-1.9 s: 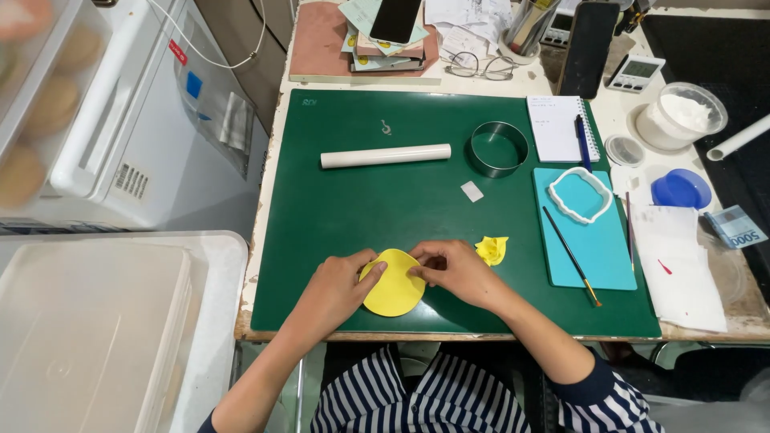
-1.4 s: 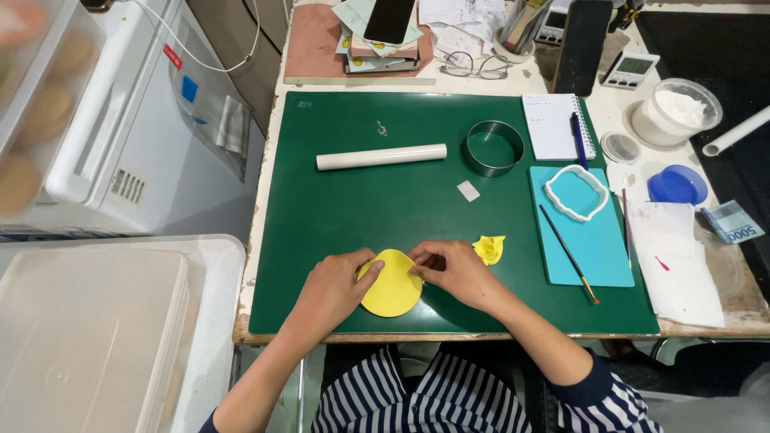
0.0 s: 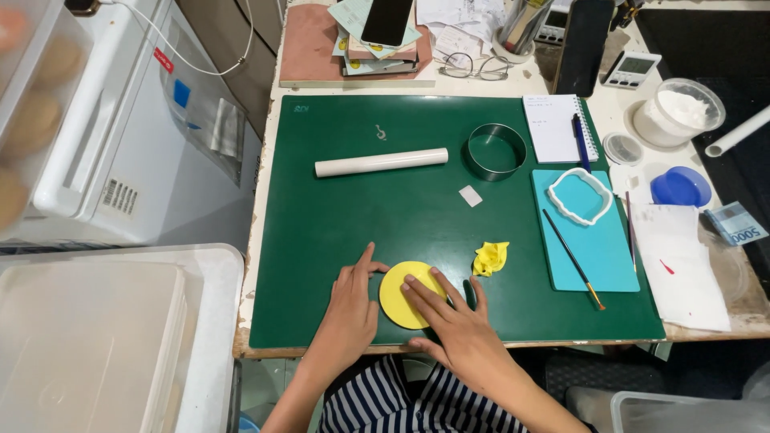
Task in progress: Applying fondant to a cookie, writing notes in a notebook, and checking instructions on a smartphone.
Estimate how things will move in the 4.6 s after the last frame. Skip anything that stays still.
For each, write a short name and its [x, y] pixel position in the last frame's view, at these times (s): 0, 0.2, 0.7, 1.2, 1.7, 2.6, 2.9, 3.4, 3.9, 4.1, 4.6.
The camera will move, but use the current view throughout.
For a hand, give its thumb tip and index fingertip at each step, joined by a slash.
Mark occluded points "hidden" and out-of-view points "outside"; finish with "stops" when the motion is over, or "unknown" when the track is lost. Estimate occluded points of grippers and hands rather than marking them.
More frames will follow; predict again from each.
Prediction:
small white spiral notebook: [558, 129] [558, 129] [558, 129] [558, 129] [558, 129] [550, 127] [555, 131] [618, 58] [576, 301] [551, 311] [553, 310]
blue ballpoint pen: [581, 142] [581, 142] [581, 142] [581, 142] [587, 131] [555, 110] [554, 90] [702, 46] [630, 227] [596, 235] [613, 253]
left hand: [365, 300]/[374, 248] [363, 298]/[371, 245] [363, 297]/[375, 246] [386, 284]/[394, 254] [396, 297]/[392, 261] [390, 286]/[378, 252] [389, 286]/[375, 253] [389, 281]/[378, 250] [499, 362]/[515, 316] [524, 367]/[538, 338] [516, 356]/[535, 340]
right hand: [408, 344]/[402, 286] [400, 345]/[398, 284] [389, 342]/[388, 281] [415, 309]/[413, 261] [597, 146]/[601, 149] [547, 107]/[555, 101] [543, 110]/[551, 89] [662, 56]/[687, 50] [595, 254]/[620, 234] [581, 224]/[595, 231] [590, 260]/[607, 262]

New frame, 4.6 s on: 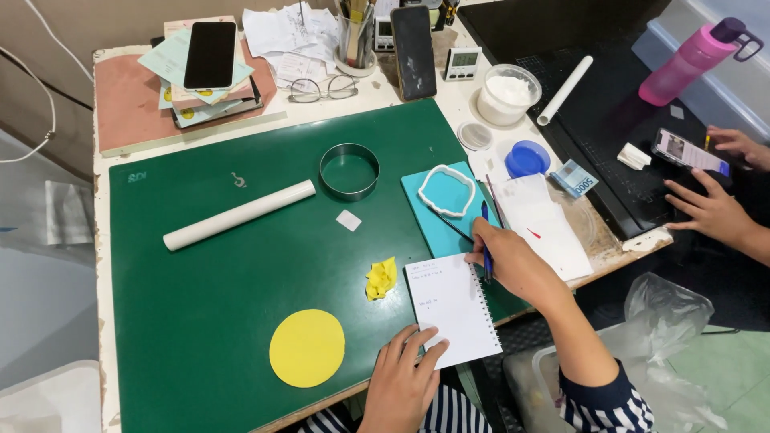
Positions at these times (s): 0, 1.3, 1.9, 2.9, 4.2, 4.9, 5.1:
small white spiral notebook: [452, 310] [478, 259] [468, 263] [466, 265] [465, 264] [468, 257] [471, 256]
blue ballpoint pen: [486, 241] [525, 211] [504, 217] [497, 220] [492, 227] [531, 215] [534, 212]
left hand: [432, 368]/[444, 346] [484, 321]/[486, 286] [481, 318]/[481, 287] stops
right hand: [468, 253]/[482, 252] [497, 186]/[484, 221] [458, 211]/[477, 235] [458, 214]/[473, 239] [452, 223]/[470, 246] [507, 195]/[508, 218] [518, 191]/[516, 212]

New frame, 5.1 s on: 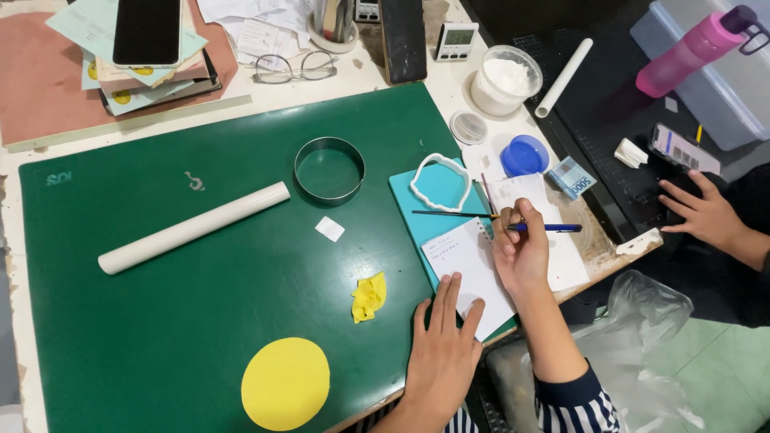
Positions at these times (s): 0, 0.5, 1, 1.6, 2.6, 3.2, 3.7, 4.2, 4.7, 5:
blue ballpoint pen: [541, 227] [555, 229] [530, 246] [538, 243] [513, 252] [501, 253] [501, 251] stops
right hand: [521, 200]/[518, 223] [522, 198]/[517, 217] [470, 220]/[489, 251] [487, 214]/[498, 246] [453, 235]/[477, 261] [449, 238]/[470, 261] [451, 237]/[474, 261] [453, 235]/[477, 258] [457, 232]/[479, 255] [458, 233]/[484, 256]

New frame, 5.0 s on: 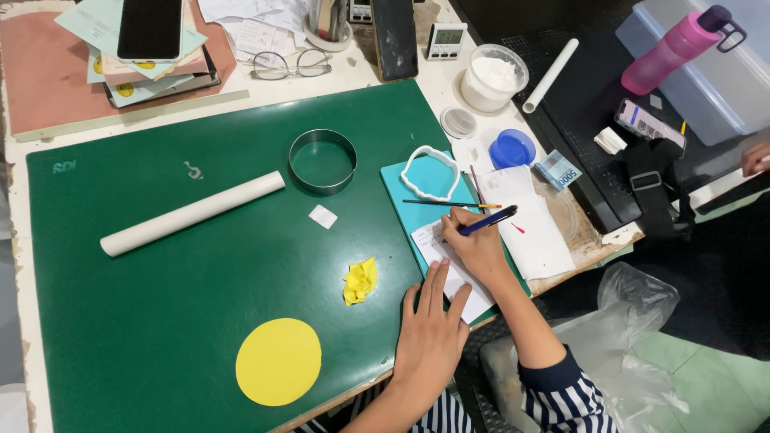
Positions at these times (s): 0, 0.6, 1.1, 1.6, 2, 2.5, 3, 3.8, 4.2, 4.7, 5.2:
round cookie topped with yellow fondant: [278, 362] [278, 362] [278, 362] [278, 362] [278, 362] [278, 362] [278, 362] [282, 394] [285, 403] [274, 390] [277, 395]
small white spiral notebook: [455, 272] [463, 265] [461, 264] [478, 211] [374, 117] stops
blue ballpoint pen: [482, 223] [569, 319] [504, 300] [551, 244] [410, 108] [404, 124] stops
left hand: [460, 318]/[465, 289] [466, 335]/[458, 311] [475, 354]/[460, 363] [284, 429]/[304, 421] [199, 408]/[185, 389] [205, 405]/[190, 383] [273, 411]/[215, 353] outside [192, 426]/[272, 362] [198, 432]/[201, 363] outside/[205, 370]
right hand: [443, 216]/[468, 237] [583, 262]/[544, 267] [480, 277]/[508, 274] [510, 221]/[554, 222] [398, 101]/[429, 93] [421, 132]/[416, 95] [343, 287]/[315, 278] outside/[262, 412] outside/[265, 428] outside outside

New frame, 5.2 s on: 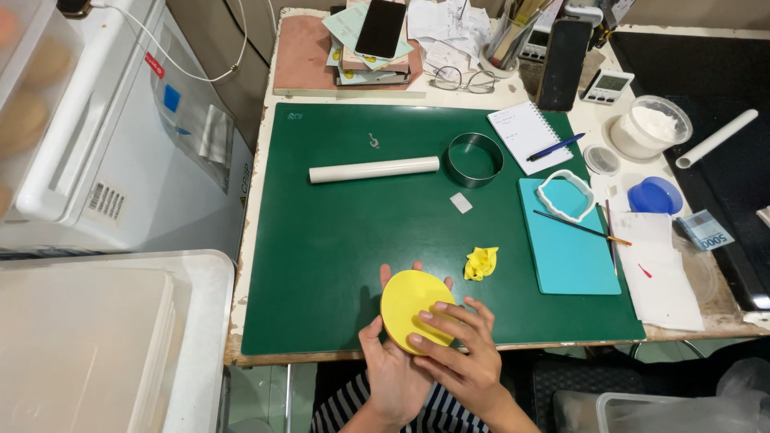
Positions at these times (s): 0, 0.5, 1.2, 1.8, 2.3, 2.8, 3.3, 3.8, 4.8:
round cookie topped with yellow fondant: [417, 312] [417, 311] [417, 313] [412, 318] [416, 327] [421, 325] [421, 326] [438, 298] [401, 329]
left hand: [382, 312]/[389, 265] [383, 314]/[386, 266] [382, 317]/[385, 270] [365, 305]/[386, 262] [372, 305]/[413, 268] [380, 313]/[424, 266] [384, 318]/[426, 270] [421, 270]/[451, 269] [347, 322]/[394, 281]
right hand: [417, 353]/[414, 336] [419, 352]/[406, 337] [413, 358]/[407, 319] [417, 369]/[462, 285] [457, 355]/[498, 267] [424, 399]/[403, 348] [441, 369]/[434, 303] [426, 320]/[448, 295] [444, 387]/[454, 301]

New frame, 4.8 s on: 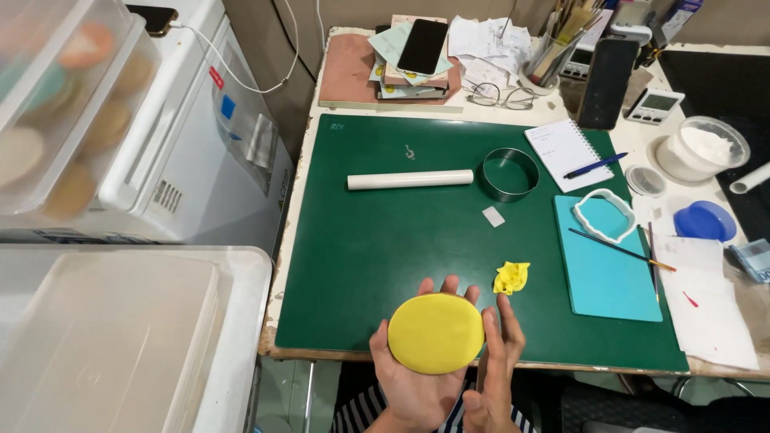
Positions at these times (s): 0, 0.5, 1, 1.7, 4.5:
round cookie topped with yellow fondant: [436, 333] [457, 357] [468, 361] [480, 364] [432, 311]
left hand: [384, 321]/[431, 286] [401, 339]/[459, 319] [415, 337]/[479, 324] [433, 334]/[501, 331] [401, 292]/[447, 283]
right hand: [477, 392]/[490, 311] [527, 376]/[491, 332] [538, 378]/[496, 330] [544, 364]/[480, 327] [586, 154]/[574, 146]

